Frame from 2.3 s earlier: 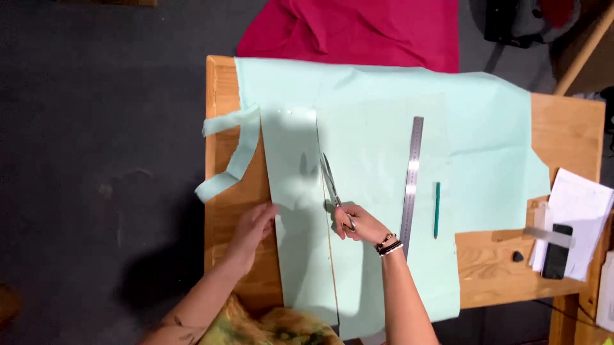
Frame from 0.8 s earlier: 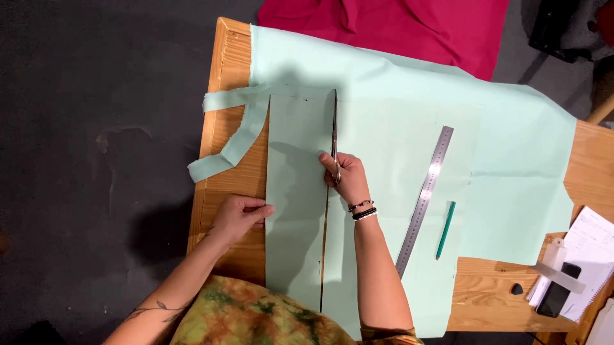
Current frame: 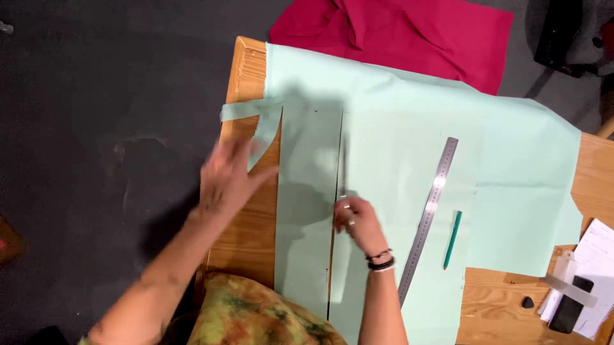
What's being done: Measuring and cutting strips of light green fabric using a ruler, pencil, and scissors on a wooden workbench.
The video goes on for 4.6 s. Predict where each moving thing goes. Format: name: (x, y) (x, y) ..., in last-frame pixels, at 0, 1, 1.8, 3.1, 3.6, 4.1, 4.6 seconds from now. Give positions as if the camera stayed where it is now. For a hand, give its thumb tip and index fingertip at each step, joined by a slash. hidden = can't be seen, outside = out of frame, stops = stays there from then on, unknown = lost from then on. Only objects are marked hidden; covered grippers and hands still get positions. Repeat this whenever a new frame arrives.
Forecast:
metal scissors: (344, 187) (285, 149) (283, 145) (325, 90) (315, 93) (313, 88) (302, 88)
narrow light green fabric scrap: (262, 137) (259, 145) (261, 152) (246, 123) (256, 122) (259, 134) (250, 138)
left hand: (275, 168)/(255, 163) (256, 137)/(253, 166) (259, 142)/(260, 166) (241, 125)/(249, 146) (251, 130)/(264, 155) (256, 145)/(266, 167) (249, 148)/(254, 171)
right hand: (335, 204)/(332, 213) (269, 155)/(277, 178) (265, 151)/(275, 176) (353, 81)/(356, 124) (330, 79)/(349, 115) (327, 98)/(354, 88) (304, 103)/(337, 90)

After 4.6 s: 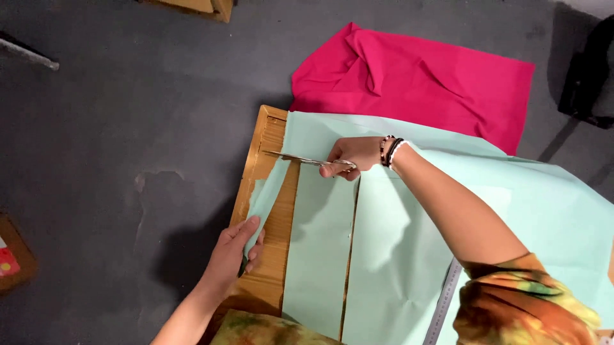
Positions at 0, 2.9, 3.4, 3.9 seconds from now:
metal scissors: (315, 162) outside outside outside
right hand: (316, 177)/(350, 165) outside outside outside

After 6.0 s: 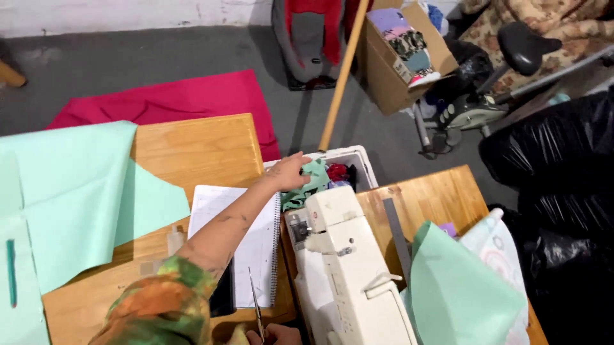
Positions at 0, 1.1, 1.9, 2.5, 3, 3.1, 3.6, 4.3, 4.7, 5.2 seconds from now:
left hand: (307, 179)/(311, 160) outside outside outside outside outside outside outside outside outside

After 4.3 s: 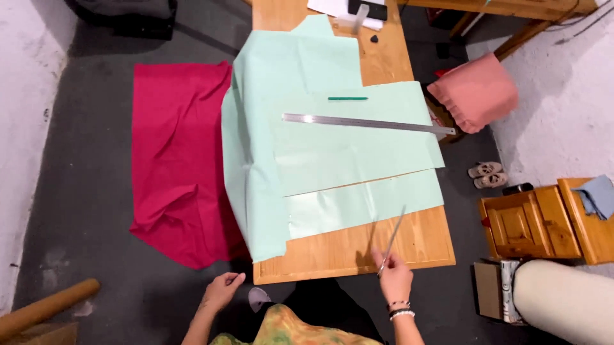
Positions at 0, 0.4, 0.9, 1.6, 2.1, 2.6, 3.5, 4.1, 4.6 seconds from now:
metal scissors: (390, 244) (468, 187) (465, 168) (481, 181) (379, 141) (319, 137) (355, 195) (293, 295) (279, 292)
large light green fabric sheet: (312, 134) (312, 134) (312, 134) (312, 134) (312, 134) (312, 134) (312, 134) (316, 160) (322, 177)
left hand: (242, 277)/(238, 280) (235, 260)/(245, 270) (242, 265)/(244, 275) (240, 274)/(244, 276) (248, 234)/(231, 237) (256, 175)/(250, 191) (232, 291)/(235, 286) (263, 283)/(257, 275) (265, 281)/(260, 282)
right hand: (374, 251)/(382, 268) (448, 185)/(450, 201) (445, 161)/(442, 168) (457, 187)/(467, 194) (377, 132)/(385, 136) (318, 144)/(330, 135) (345, 206)/(358, 219) (291, 319)/(298, 332) (270, 315)/(275, 326)

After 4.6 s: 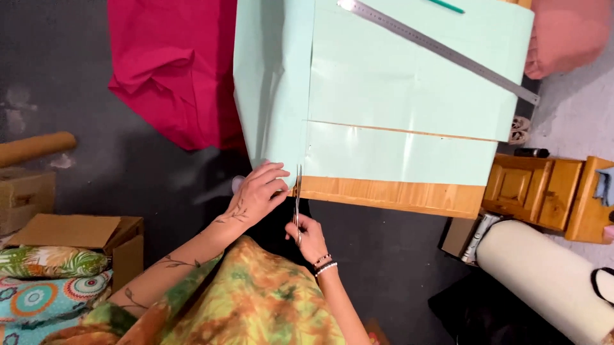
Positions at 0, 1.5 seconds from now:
right hand: (285, 224)/(287, 236) (282, 209)/(298, 228)

